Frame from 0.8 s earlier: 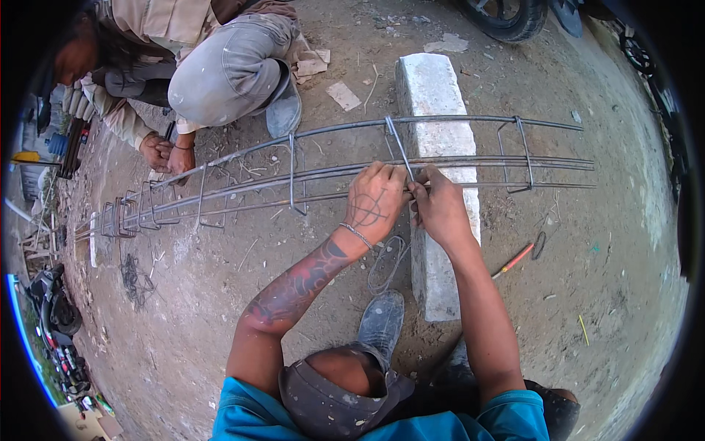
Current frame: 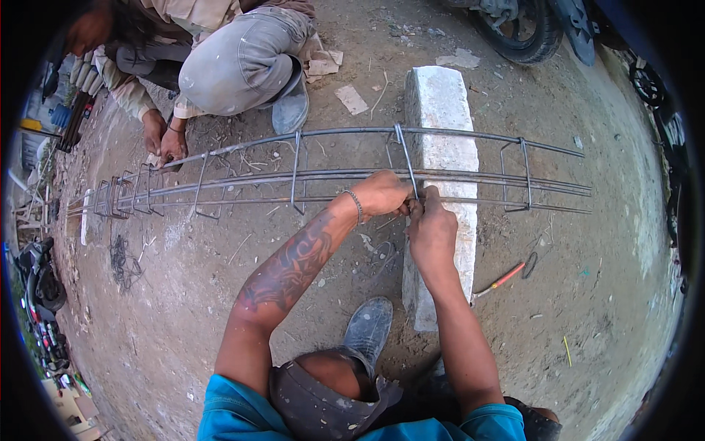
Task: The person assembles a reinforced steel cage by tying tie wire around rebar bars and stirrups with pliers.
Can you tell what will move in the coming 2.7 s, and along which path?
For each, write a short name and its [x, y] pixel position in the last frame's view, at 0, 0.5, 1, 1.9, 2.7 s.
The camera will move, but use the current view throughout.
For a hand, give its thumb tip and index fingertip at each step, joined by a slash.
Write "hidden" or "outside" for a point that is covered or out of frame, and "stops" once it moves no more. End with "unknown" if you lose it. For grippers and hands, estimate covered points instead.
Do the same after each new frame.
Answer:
thin tie wire: [397, 218] [396, 237] [399, 240] [400, 251] [385, 170]
left hand: [410, 193]/[405, 209] [410, 191]/[406, 203] [410, 197]/[406, 193] [403, 210]/[412, 199] [419, 192]/[411, 186]
right hand: [420, 203]/[421, 198] [417, 206]/[424, 197] [418, 201]/[423, 196] [418, 213]/[427, 195] [426, 162]/[425, 165]

